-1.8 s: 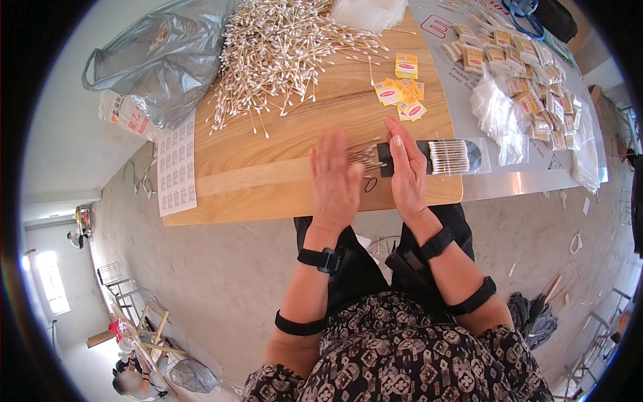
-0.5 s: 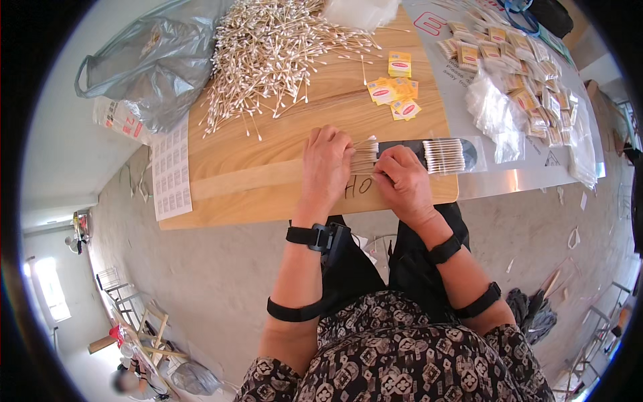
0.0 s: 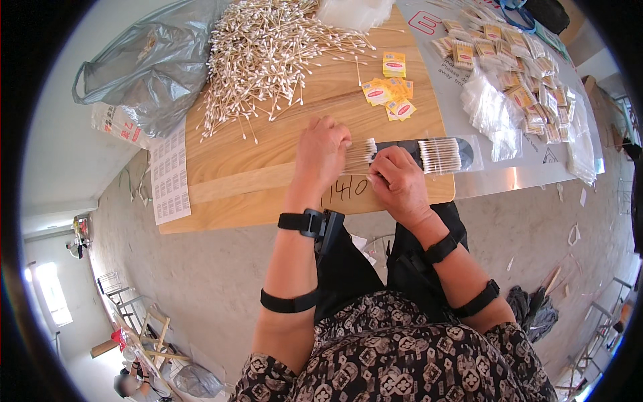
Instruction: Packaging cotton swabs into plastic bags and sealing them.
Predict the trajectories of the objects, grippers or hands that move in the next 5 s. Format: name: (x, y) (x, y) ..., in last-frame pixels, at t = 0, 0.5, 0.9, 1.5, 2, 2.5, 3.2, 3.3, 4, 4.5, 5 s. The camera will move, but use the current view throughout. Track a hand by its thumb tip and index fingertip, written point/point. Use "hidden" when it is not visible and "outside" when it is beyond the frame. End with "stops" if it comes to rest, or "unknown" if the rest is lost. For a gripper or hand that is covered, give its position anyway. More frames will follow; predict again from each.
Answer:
bunch of cotton swabs: (359, 157) (360, 156) (365, 165) (361, 154) (365, 154) (369, 155) (368, 159) (376, 159) (374, 159) (387, 155) (405, 154)
left hand: (344, 140)/(343, 139) (376, 175)/(356, 135) (384, 192)/(361, 149) (313, 142)/(315, 122) (312, 139)/(322, 119) (374, 179)/(347, 142) (325, 139)/(333, 123) (355, 154)/(341, 131) (388, 188)/(363, 146) (401, 191)/(376, 146) (429, 186)/(410, 143)
right hand: (375, 176)/(379, 172) (396, 160)/(398, 151) (403, 160)/(401, 155) (396, 121)/(385, 107) (396, 121)/(382, 113) (404, 127)/(393, 112) (392, 129)/(384, 123) (390, 147)/(390, 128) (376, 195)/(380, 149) (436, 165)/(447, 130) (427, 167)/(440, 131)

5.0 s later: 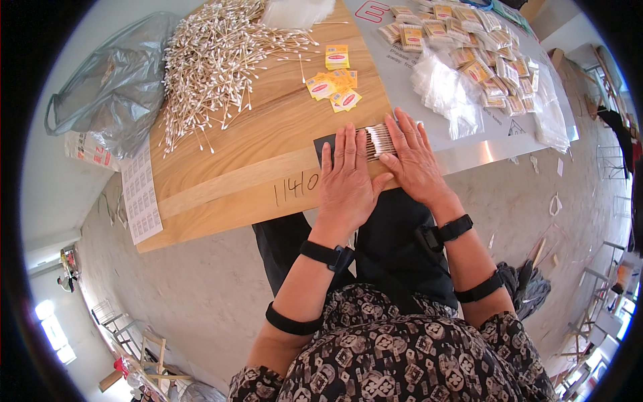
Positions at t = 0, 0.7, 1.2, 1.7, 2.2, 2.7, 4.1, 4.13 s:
bunch of cotton swabs: (362, 145) (371, 143) (388, 139) stops
yellow label card: (320, 86) (320, 86) (320, 86) (316, 89) (311, 90) (305, 113) (370, 148) (364, 148)
left hand: (385, 173)/(360, 132) (357, 128)/(341, 106) (354, 124)/(351, 104) (318, 92)/(301, 83) (309, 98)/(295, 92) (313, 117)/(301, 95) (360, 147)/(356, 159) (356, 147)/(353, 159)
right hand: (381, 154)/(390, 117) (408, 117)/(394, 118) (404, 118)/(394, 120) (419, 122)/(408, 128) (415, 123)/(406, 129) (438, 127)/(456, 121) (404, 150)/(407, 146) (412, 147)/(417, 143)

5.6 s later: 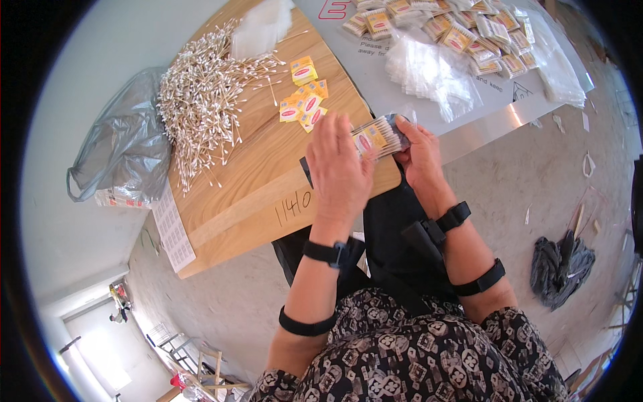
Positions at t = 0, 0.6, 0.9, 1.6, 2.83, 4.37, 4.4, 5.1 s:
bunch of cotton swabs: hidden hidden hidden hidden (282, 166) (271, 182) (272, 181) (277, 174)
left hand: (372, 145)/(343, 113) (324, 156)/(309, 126) (330, 149)/(324, 122) (398, 170)/(362, 130) (277, 172)/(270, 171) (247, 163)/(242, 156) (247, 166)/(241, 158) (265, 179)/(264, 169)
right hand: (396, 117)/(395, 123) (400, 118)/(399, 125) (389, 114)/(387, 124) (394, 120)/(387, 129) (288, 167)/(284, 158) (287, 179)/(285, 176) (287, 179)/(285, 176) (293, 173)/(279, 157)

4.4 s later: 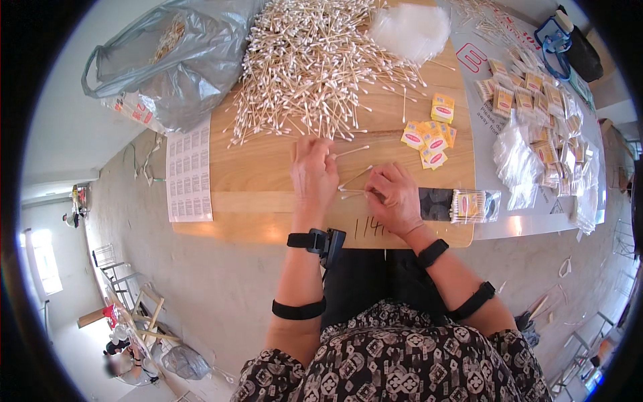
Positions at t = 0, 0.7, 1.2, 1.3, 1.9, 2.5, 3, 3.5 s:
bunch of cotton swabs: (357, 188) (363, 182) (361, 190) (359, 191) (361, 190) (360, 192) (367, 194) (372, 196)
left hand: (332, 157)/(331, 146) (343, 179)/(349, 170) (332, 155)/(326, 156) (331, 149)/(322, 150) (335, 130)/(315, 137) (343, 156)/(335, 153) (352, 160)/(346, 155) (366, 167)/(371, 159)
right hand: (373, 193)/(375, 190) (381, 191)/(377, 169) (372, 191)/(376, 182) (371, 191)/(375, 182) (373, 191)/(378, 182) (368, 193)/(370, 179) (369, 192)/(374, 187) (378, 203)/(382, 199)

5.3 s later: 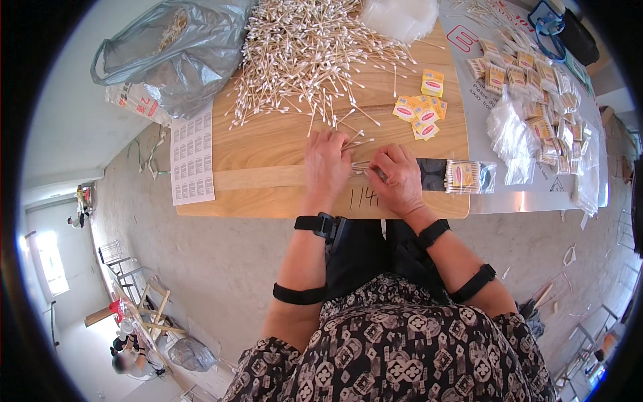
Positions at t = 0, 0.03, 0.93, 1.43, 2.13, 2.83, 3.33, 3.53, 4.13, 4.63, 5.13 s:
bunch of cotton swabs: (362, 167) (362, 167) (363, 164) (362, 163) (368, 163) (383, 169) (380, 164) (387, 163) (391, 165) stops
left hand: (349, 151)/(345, 141) (349, 151)/(346, 142) (352, 159)/(350, 150) (352, 156)/(347, 149) (357, 159)/(355, 156) (402, 186)/(380, 141) (349, 147)/(340, 127) (366, 148)/(359, 127) (403, 186)/(388, 145) (359, 145)/(360, 125) (395, 194)/(380, 157)
right hand: (373, 173)/(377, 166) (373, 173)/(378, 166) (368, 172)/(371, 148) (369, 172)/(373, 152) (377, 147)/(378, 135) (412, 164)/(414, 158) (416, 149)/(409, 134) (409, 147)/(406, 130) (424, 155)/(418, 140) (414, 145)/(410, 129) (402, 175)/(403, 153)

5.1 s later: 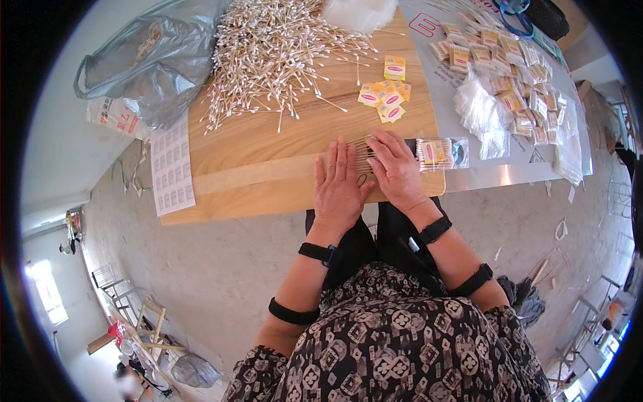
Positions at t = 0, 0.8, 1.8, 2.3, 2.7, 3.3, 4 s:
bunch of cotton swabs: (362, 157) (350, 160) (361, 160) (364, 161) (366, 155) (373, 155) (375, 161)
left hand: (369, 182)/(350, 147) (360, 192)/(347, 165) (371, 181)/(354, 149) (366, 167)/(349, 141) (337, 132)/(337, 117) (365, 176)/(357, 145) (376, 185)/(363, 150)
right hand: (374, 161)/(372, 139) (357, 179)/(360, 140) (364, 177)/(364, 140) (375, 170)/(372, 142) (388, 132)/(386, 115) (383, 152)/(382, 143) (382, 150)/(386, 150)

